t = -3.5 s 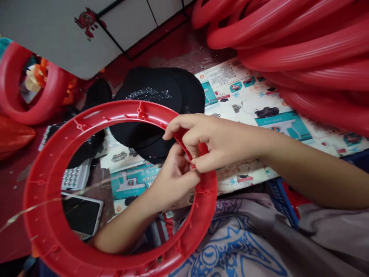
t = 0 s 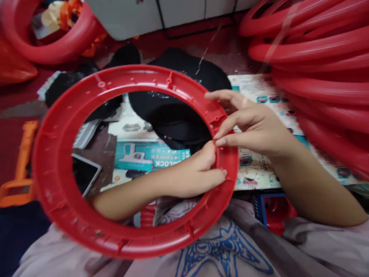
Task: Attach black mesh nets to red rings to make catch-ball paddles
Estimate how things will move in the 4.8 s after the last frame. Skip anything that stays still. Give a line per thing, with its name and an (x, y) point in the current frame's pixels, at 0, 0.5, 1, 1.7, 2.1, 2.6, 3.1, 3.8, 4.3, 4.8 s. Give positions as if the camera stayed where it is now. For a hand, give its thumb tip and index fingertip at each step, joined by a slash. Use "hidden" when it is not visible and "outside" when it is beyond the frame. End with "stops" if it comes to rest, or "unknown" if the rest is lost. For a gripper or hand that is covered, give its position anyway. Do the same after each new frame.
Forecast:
red plastic ring: (135, 162) (170, 153) (162, 156) (142, 181) (127, 179) (135, 170) (137, 172) (142, 179) (140, 177) (138, 178)
thin LED wire string: (271, 50) (208, 63) (232, 49) (279, 22) (234, 23) (249, 35) (283, 39) (282, 22) (249, 48) (279, 62)
left hand: (231, 172)/(236, 156) (232, 158)/(232, 147) (228, 175)/(223, 158) (245, 188)/(243, 156) (228, 157)/(225, 133) (228, 182)/(237, 145) (230, 189)/(243, 145) (225, 179)/(233, 154) (227, 184)/(236, 158) (231, 184)/(233, 142)

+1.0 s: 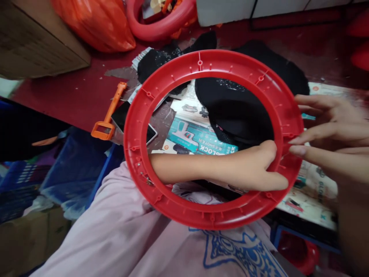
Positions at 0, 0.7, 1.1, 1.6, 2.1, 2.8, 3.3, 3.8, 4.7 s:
red plastic ring: (214, 140) (203, 155) (188, 148) (199, 142) (202, 145) (205, 153) (203, 151) (202, 151) (211, 146)
thin LED wire string: outside outside outside outside outside outside outside outside (284, 148)
left hand: (287, 184)/(286, 165) (316, 207)/(313, 172) (290, 166)/(291, 140) (283, 192)/(304, 158) (285, 200)/(317, 160) (285, 187)/(304, 165) (284, 194)/(303, 171) (289, 195)/(303, 153) (298, 164)/(298, 143)
right hand: (286, 145)/(290, 144) (289, 147)/(296, 145) (281, 148)/(291, 146) (293, 156)/(301, 156) (294, 155)/(304, 158) (295, 152)/(293, 157) (292, 151)/(292, 154) (294, 146)/(299, 148) (289, 141)/(294, 144)

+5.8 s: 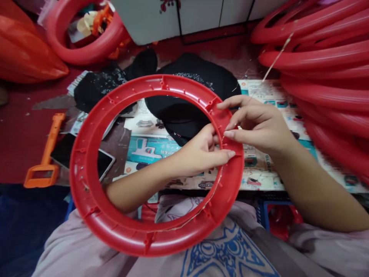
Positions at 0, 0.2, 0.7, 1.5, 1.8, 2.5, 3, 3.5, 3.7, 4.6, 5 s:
red plastic ring: (157, 165) (153, 165) (155, 164) (151, 156) (153, 156) (158, 165) (156, 171) (155, 165) (153, 164) (171, 162) (168, 156)
thin LED wire string: (262, 83) (222, 95) (254, 117) (230, 113) (230, 114) (230, 131) (236, 132) (239, 133) (234, 134) (233, 141) (229, 144)
left hand: (239, 157)/(234, 129) (240, 162)/(236, 133) (241, 183)/(246, 155) (244, 176)/(247, 145) (245, 175)/(248, 143) (247, 177)/(246, 139) (243, 185)/(246, 149) (251, 174)/(246, 136) (243, 157)/(237, 132) (245, 190)/(245, 162) (244, 158)/(242, 152)
right hand: (224, 135)/(231, 133) (229, 131)/(231, 128) (227, 143)/(227, 142) (230, 140)/(220, 111) (230, 139)/(219, 113) (231, 138)/(219, 105) (227, 141)/(229, 139) (228, 140)/(233, 140) (227, 140)/(231, 141) (231, 143)/(239, 139) (227, 143)/(232, 141)

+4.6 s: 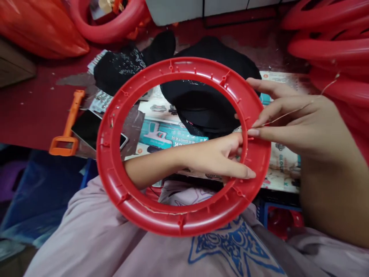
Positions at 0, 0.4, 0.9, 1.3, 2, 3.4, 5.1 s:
red plastic ring: (183, 146) (180, 141) (171, 145) (171, 147) (169, 150) (167, 146) (171, 136)
thin LED wire string: (251, 132) (244, 136) (245, 138) (247, 141) (249, 148) (240, 147) (249, 164)
left hand: (258, 182)/(260, 155) (258, 151)/(257, 145) (246, 169)/(257, 152) (246, 177)/(253, 167) (249, 187)/(262, 176) (247, 170)/(253, 156) (241, 194)/(241, 188)
right hand: (247, 133)/(257, 130) (243, 134)/(248, 133) (245, 137)/(247, 133) (248, 139)/(249, 140) (251, 146)/(254, 149) (281, 132)/(309, 136) unknown

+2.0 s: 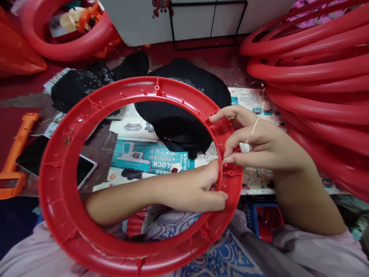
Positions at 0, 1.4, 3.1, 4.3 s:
red plastic ring: (141, 177) (139, 174) (146, 159) (157, 174)
thin LED wire string: (223, 163) (214, 163) (227, 177) (230, 167)
left hand: (227, 202)/(237, 189) (224, 185)/(228, 170) (222, 209)/(221, 204) (232, 216)/(230, 208)
right hand: (224, 161)/(226, 164) (245, 147)/(268, 148) unknown

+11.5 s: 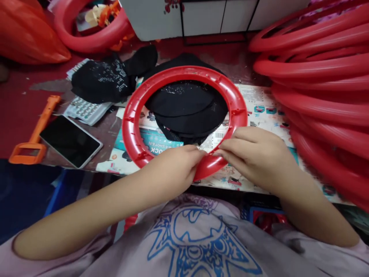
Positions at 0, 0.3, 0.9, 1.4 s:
red plastic ring: (185, 123) (179, 123) (174, 121) (169, 121)
thin LED wire string: (209, 152) (205, 155) (204, 160) (207, 158)
left hand: (193, 162)/(202, 165) (189, 165)/(199, 167) (190, 168)/(195, 167) (199, 162)/(194, 168)
right hand: (222, 147)/(223, 153) (217, 149)/(223, 157) (213, 157)/(221, 165) (217, 153)/(221, 156)

